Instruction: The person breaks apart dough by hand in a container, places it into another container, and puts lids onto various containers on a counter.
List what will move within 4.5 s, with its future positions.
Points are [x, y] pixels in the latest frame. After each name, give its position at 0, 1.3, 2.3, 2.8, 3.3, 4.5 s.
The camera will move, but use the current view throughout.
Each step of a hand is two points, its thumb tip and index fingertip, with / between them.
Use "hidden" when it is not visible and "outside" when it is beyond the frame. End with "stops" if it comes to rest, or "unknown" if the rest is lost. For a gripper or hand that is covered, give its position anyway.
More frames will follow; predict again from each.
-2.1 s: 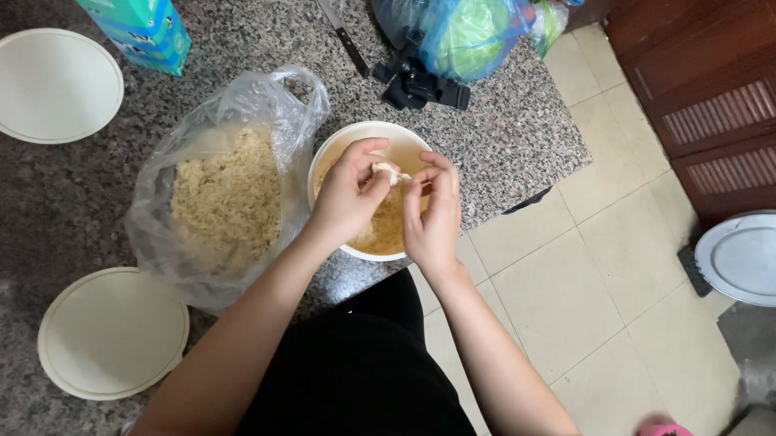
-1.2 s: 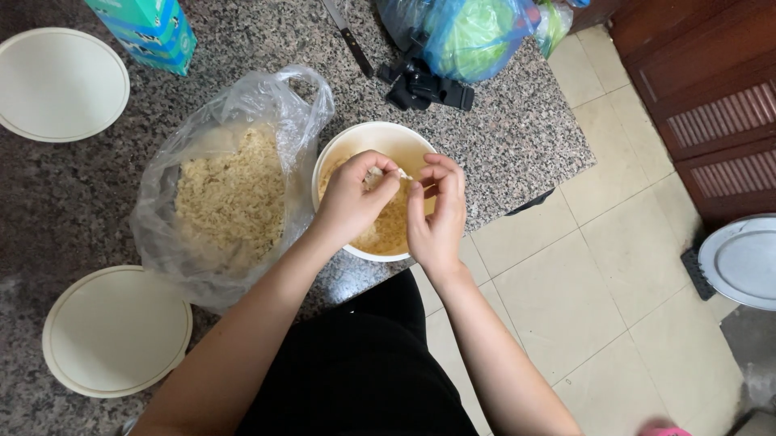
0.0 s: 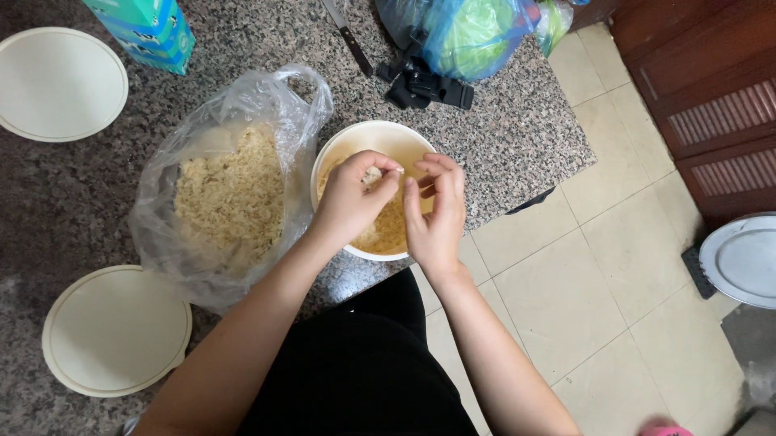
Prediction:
pale stringy piece of dough: [375, 176] [375, 181] [365, 163] [379, 172] [400, 173] [394, 176]
left hand: [396, 177]/[394, 170] [398, 181]/[396, 174] [353, 131]/[364, 137] [365, 146]/[382, 149] [395, 175]/[397, 165] [389, 176]/[395, 173]
right hand: [409, 179]/[418, 166] [410, 181]/[415, 180] [383, 197]/[394, 188] [388, 196]/[397, 189] [407, 181]/[415, 181] [419, 178]/[423, 178]

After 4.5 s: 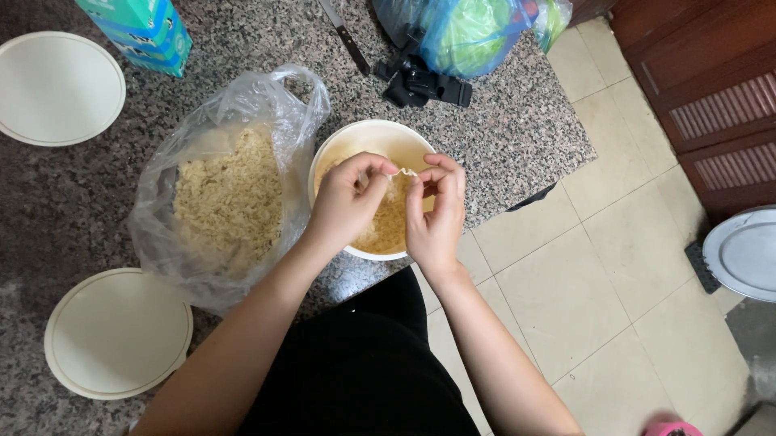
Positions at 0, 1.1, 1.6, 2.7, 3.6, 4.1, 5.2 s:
pale stringy piece of dough: [390, 176] [377, 178] [371, 183] [368, 179] [375, 173] [378, 177] [374, 181]
left hand: [386, 176]/[392, 173] [389, 181]/[388, 173] [394, 183]/[390, 177] [384, 178]/[379, 169] [385, 176]/[387, 158] [391, 179]/[388, 160] [363, 149]/[378, 140]
right hand: [415, 178]/[419, 178] [404, 188]/[412, 185] [400, 185]/[405, 182] [415, 180]/[421, 179] [412, 181]/[418, 179] [405, 183]/[408, 179] [380, 197]/[389, 190]

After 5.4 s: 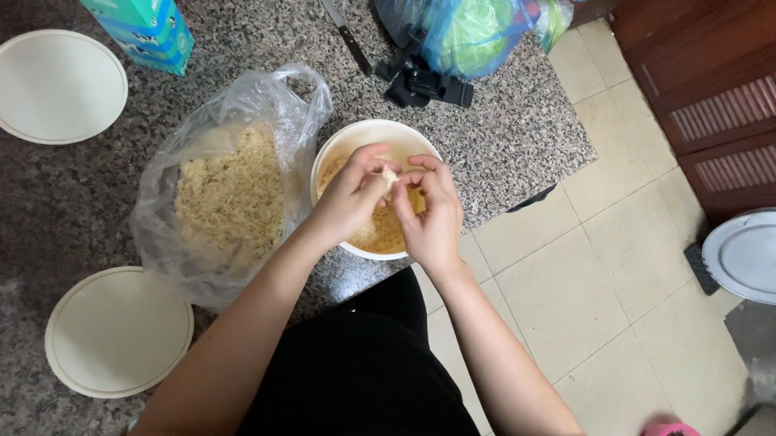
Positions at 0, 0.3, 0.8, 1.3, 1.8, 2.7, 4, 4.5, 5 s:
left hand: [383, 174]/[390, 151] [388, 174]/[392, 162] [382, 169]/[386, 157] [383, 172]/[389, 160] [394, 180]/[394, 172] [395, 177]/[396, 172] [385, 174]/[381, 169] [397, 181]/[393, 175] [393, 182]/[390, 175]
right hand: [397, 186]/[403, 182] [404, 182]/[408, 182] [429, 179]/[428, 178] [405, 183]/[410, 180] [414, 178]/[417, 178] [404, 183]/[409, 180] [414, 183]/[418, 186] [404, 184]/[408, 179] [405, 184]/[408, 176]

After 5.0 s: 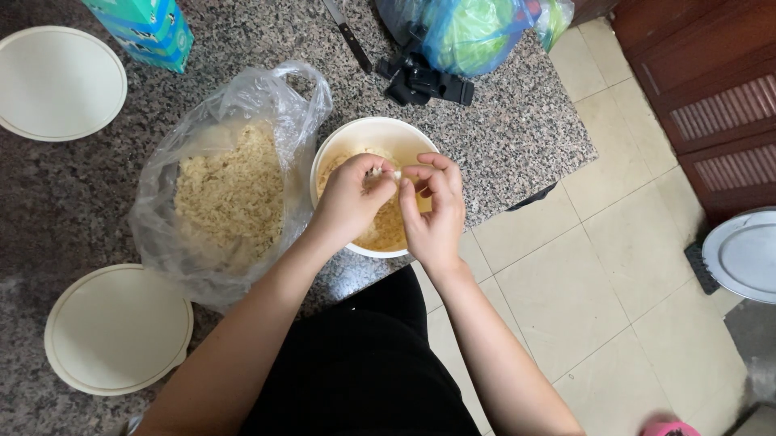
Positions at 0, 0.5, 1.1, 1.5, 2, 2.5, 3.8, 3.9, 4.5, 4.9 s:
left hand: [392, 180]/[389, 172] [394, 181]/[390, 172] [391, 175]/[389, 167] [389, 170]/[387, 165] [397, 178]/[394, 174] [391, 181]/[386, 175] [384, 171]/[386, 151] [385, 170]/[386, 151] [389, 170]/[393, 158] [381, 164]/[388, 155]
right hand: [404, 181]/[407, 174] [402, 182]/[406, 179] [403, 181]/[409, 172] [410, 182]/[414, 182] [404, 182]/[407, 178] [410, 181]/[415, 181] [422, 173]/[420, 176] [429, 174]/[425, 176] [399, 182]/[406, 177] [423, 175]/[425, 177]

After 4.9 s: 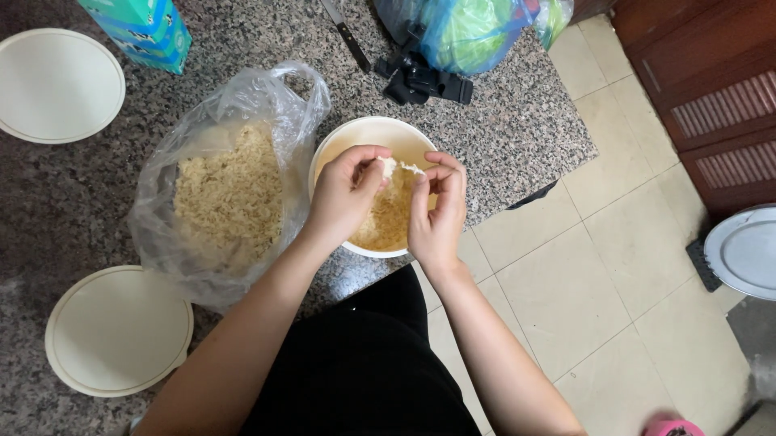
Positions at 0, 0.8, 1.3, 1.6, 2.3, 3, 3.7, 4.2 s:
left hand: [381, 164]/[388, 155] [387, 171]/[388, 153] [389, 176]/[393, 156] [385, 169]/[386, 154] [388, 169]/[388, 151] [388, 172]/[383, 150] stops
right hand: [422, 174]/[424, 177] [427, 179]/[426, 179] [400, 186]/[407, 180] [428, 183]/[428, 182] [425, 184]/[428, 184] [402, 186]/[415, 177] [402, 185]/[409, 181] [396, 184]/[404, 176]

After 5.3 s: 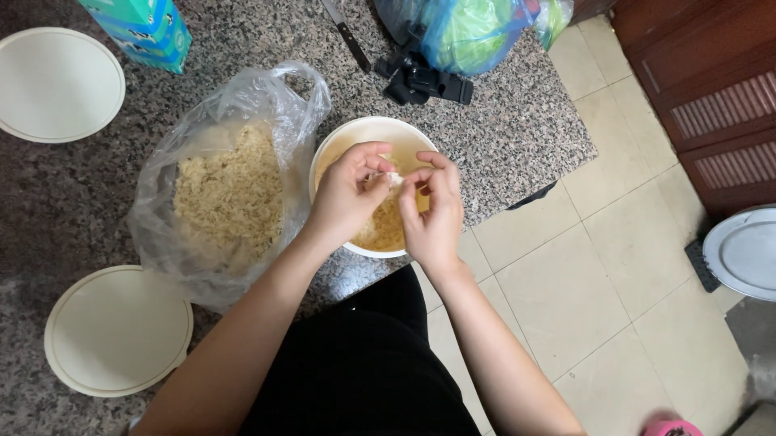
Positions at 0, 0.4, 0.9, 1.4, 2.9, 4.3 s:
pale stringy piece of dough: [393, 178] [392, 177] [390, 178] [387, 175] [375, 180] [386, 174]
left hand: [388, 177]/[390, 150] [389, 177]/[388, 147] [391, 180]/[390, 148] [384, 176]/[387, 147] [393, 182]/[382, 178] [382, 176]/[386, 148]

